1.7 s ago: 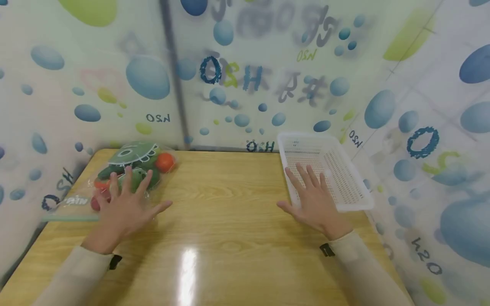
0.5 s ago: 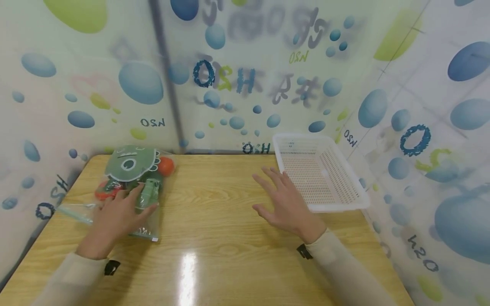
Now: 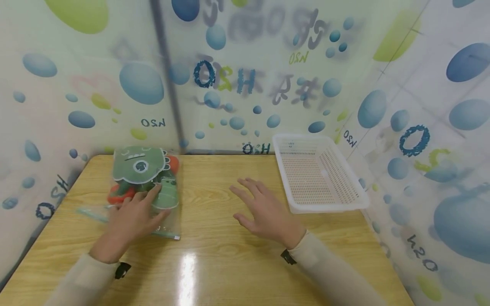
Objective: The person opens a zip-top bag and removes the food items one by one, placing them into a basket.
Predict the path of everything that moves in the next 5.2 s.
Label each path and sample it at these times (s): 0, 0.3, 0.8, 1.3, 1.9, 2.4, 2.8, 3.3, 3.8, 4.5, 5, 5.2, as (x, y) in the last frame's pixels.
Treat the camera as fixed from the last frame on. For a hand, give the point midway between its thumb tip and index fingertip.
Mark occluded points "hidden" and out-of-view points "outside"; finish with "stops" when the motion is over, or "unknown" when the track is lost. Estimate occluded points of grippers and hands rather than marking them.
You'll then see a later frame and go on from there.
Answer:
clear zip-top bag with green cartoon print: (142, 185) (151, 186) (162, 186) (172, 185) (174, 182) (173, 183) (173, 183) (194, 179) stops
left hand: (160, 198) (170, 201) (188, 201) (199, 206) (200, 199) (212, 203) (215, 201) (226, 196) (229, 196) (222, 195) (216, 195) (211, 197)
right hand: (228, 201) (217, 209) (209, 221) (221, 215) (222, 205) (217, 202) (219, 200) (230, 197) (232, 194) (226, 196) (230, 194) (230, 194)

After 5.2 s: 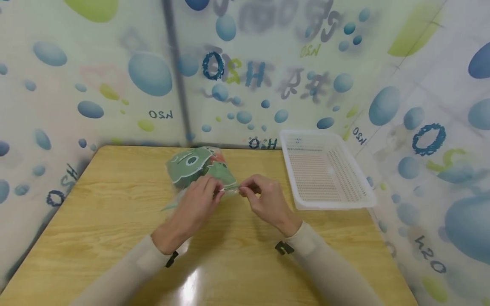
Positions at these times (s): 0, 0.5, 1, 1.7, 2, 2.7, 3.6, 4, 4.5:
clear zip-top bag with green cartoon print: (201, 173) (203, 176) (205, 179) (207, 178) (207, 179) (207, 179) (210, 179) stops
left hand: (218, 191) (200, 196) (173, 201) (176, 205) (191, 206) (198, 206) (204, 195) stops
right hand: (237, 188) (240, 188) (249, 184) (251, 183) (251, 184) (250, 185) (220, 211) (218, 215) (223, 211)

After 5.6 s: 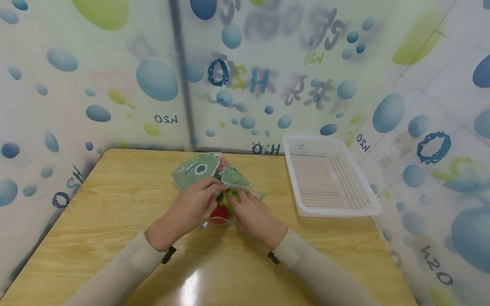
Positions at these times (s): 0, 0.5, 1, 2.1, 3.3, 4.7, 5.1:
green pear: (230, 201) (228, 207) (229, 209) (235, 202) (295, 161) (306, 169) (304, 175)
left hand: (217, 194) (218, 195) (217, 194) (213, 191) (209, 186) stops
right hand: (224, 206) (224, 206) (220, 212) (227, 205) (287, 162) (302, 169) (302, 169)

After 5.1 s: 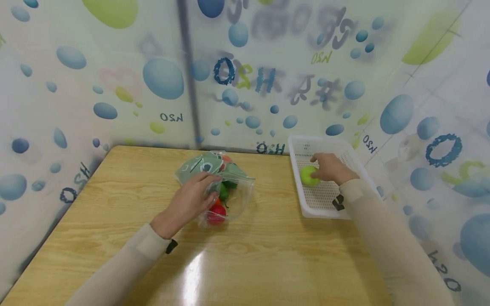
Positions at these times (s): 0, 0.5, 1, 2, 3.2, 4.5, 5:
green pear: (310, 176) (308, 160) stops
dark red round fruit: (217, 215) (217, 215) (217, 215) (217, 215) (221, 216) (237, 199) (253, 183)
right hand: (307, 169) (300, 162) (273, 169) (220, 209) (217, 218) (232, 201) (248, 185)

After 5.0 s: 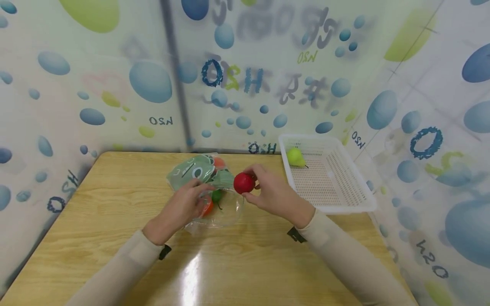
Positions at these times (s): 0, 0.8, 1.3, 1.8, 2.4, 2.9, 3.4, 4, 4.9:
dark red round fruit: (244, 183) (284, 164) (302, 166) (304, 173) (307, 174) (311, 181) stops
right hand: (240, 185) (278, 163) (296, 165) (298, 173) (302, 174) (303, 173) (283, 164) (239, 179) (208, 204)

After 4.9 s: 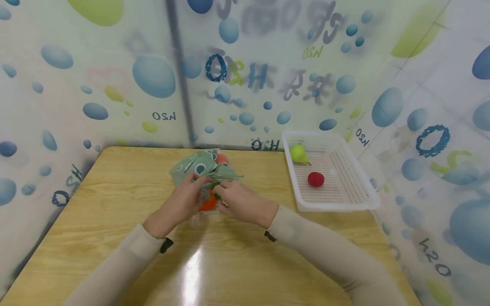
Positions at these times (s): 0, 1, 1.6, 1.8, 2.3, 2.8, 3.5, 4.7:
orange persimmon: (208, 202) (209, 204) (210, 206) (210, 205) (214, 201) (222, 198) (235, 178) (299, 150)
right hand: (211, 200) (207, 203) (206, 205) (206, 205) (208, 202) (214, 200) (228, 179) (293, 151)

